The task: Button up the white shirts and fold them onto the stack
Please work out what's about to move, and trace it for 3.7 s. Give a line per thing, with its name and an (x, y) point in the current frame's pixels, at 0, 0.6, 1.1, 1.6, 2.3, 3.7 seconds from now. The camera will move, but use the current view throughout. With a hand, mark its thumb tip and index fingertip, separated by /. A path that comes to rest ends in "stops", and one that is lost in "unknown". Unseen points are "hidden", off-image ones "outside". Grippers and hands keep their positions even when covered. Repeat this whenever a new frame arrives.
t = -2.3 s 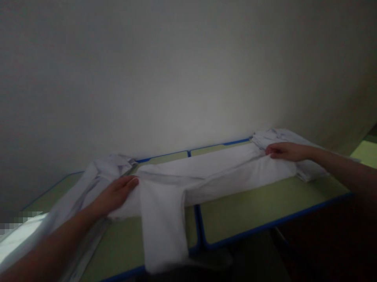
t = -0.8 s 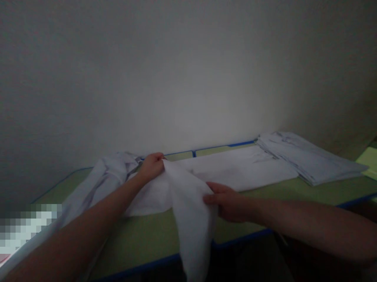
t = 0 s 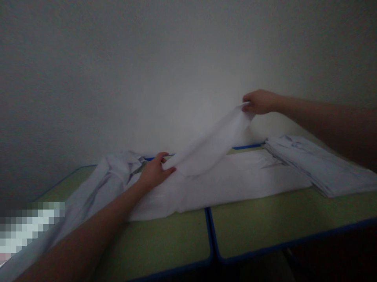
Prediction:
white button-up shirt: (209, 182) (215, 180) (211, 180) (208, 181) (202, 182) (214, 175)
left hand: (173, 170)/(169, 157) (207, 164)/(211, 165) unknown
right hand: (243, 111)/(245, 106) (273, 124)/(270, 122) unknown

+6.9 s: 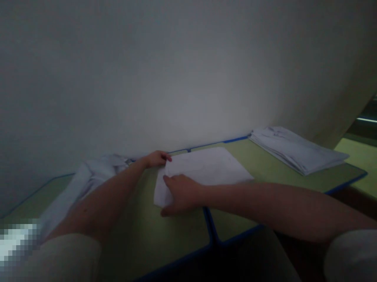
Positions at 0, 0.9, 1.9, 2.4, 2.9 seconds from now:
white button-up shirt: (203, 172) (224, 192) (253, 199) (244, 190) (247, 183)
left hand: (167, 163)/(171, 161) (196, 256)/(201, 208) (201, 128)/(201, 129) (203, 154)/(204, 156) (222, 147)/(222, 147)

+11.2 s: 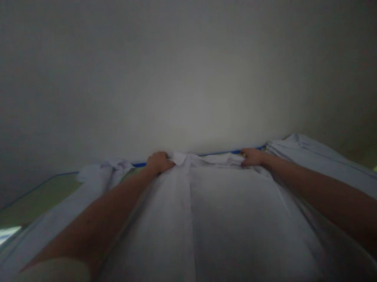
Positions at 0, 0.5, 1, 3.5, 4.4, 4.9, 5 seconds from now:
white button-up shirt: (205, 223) (212, 227) (207, 234) (208, 243) outside (188, 268) (186, 265)
left hand: (175, 162)/(167, 158) (214, 160)/(216, 155) (207, 135)/(208, 133) (203, 154)/(199, 156) outside/(135, 250) (37, 252)/(69, 231) (30, 215)/(58, 205)
right hand: (243, 165)/(240, 155) (233, 150)/(238, 150) (267, 198)/(260, 191) (300, 162)/(300, 156) outside/(271, 252) (201, 186)/(204, 188) (202, 186)/(201, 184)

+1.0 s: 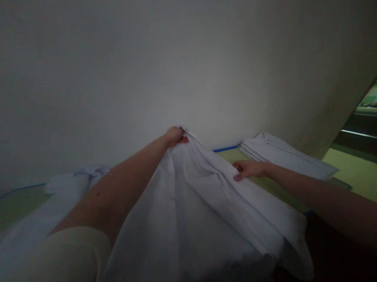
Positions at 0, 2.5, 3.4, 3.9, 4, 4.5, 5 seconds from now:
white button-up shirt: (191, 215) (194, 224) (177, 254) (176, 245) (176, 243) (178, 239) (179, 233)
left hand: (188, 132)/(189, 131) (187, 150)/(184, 152) (115, 277)/(127, 237) (27, 253)/(58, 233) (11, 222)/(40, 211) (167, 175)/(169, 170) (172, 172)/(171, 172)
right hand: (238, 180)/(235, 175) (267, 149)/(266, 144) (263, 252)/(238, 218) (185, 178)/(189, 179) (187, 179)/(187, 177) (187, 177)/(184, 169) (174, 175)/(182, 173)

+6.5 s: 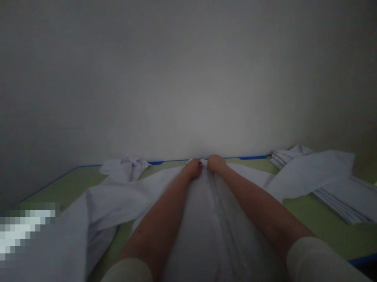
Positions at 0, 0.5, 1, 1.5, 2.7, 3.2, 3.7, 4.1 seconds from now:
left hand: (202, 167)/(202, 167) (203, 166)/(202, 168) (205, 165)/(204, 166) (205, 166)/(204, 167) (206, 167)/(210, 162) (206, 165)/(207, 166) stops

